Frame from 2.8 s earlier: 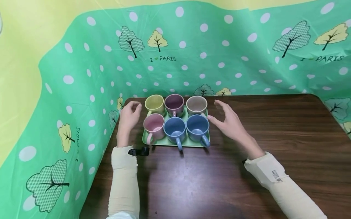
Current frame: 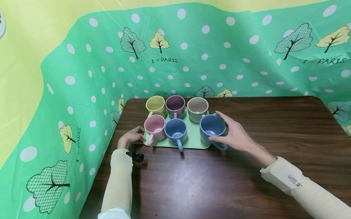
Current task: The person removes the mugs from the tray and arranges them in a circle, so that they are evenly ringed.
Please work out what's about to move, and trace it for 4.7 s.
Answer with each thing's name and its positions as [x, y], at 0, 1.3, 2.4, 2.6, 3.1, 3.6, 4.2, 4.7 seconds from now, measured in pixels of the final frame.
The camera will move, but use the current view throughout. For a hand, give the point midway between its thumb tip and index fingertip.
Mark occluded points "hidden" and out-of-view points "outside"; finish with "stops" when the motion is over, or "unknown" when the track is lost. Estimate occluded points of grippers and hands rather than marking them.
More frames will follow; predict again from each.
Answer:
blue mug: [212, 129] [244, 118] [256, 115] stops
right hand: [218, 125] [254, 112] [267, 108] unknown

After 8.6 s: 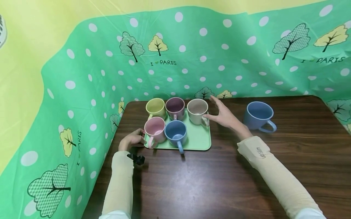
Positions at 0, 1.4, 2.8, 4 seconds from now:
beige mug: [197, 111] [197, 111] [205, 114] [227, 123]

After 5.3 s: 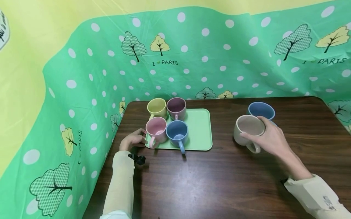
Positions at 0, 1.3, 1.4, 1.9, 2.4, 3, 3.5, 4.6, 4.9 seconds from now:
beige mug: [249, 130] [263, 134] [264, 135] [267, 136] stops
right hand: [257, 126] [273, 131] [273, 131] [277, 132] stops

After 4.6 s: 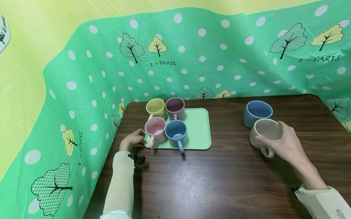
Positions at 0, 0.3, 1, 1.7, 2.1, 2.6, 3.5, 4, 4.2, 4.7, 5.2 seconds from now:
right hand: [277, 129] [276, 129] [277, 128] [277, 128] [279, 125] [274, 119] [240, 114] [219, 118] [213, 119] [197, 124] [188, 125]

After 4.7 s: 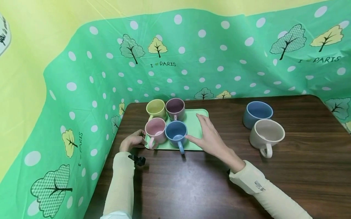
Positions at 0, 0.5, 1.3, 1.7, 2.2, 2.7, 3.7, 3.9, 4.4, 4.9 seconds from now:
blue mug: [176, 133] [176, 133] [176, 133] [176, 133] [177, 134] [186, 135] [204, 134] [207, 134] [214, 134] [220, 135]
right hand: [197, 125] [188, 126] [182, 130] [182, 131] [183, 132] [191, 132] [210, 130] [213, 130] [220, 130] [226, 131]

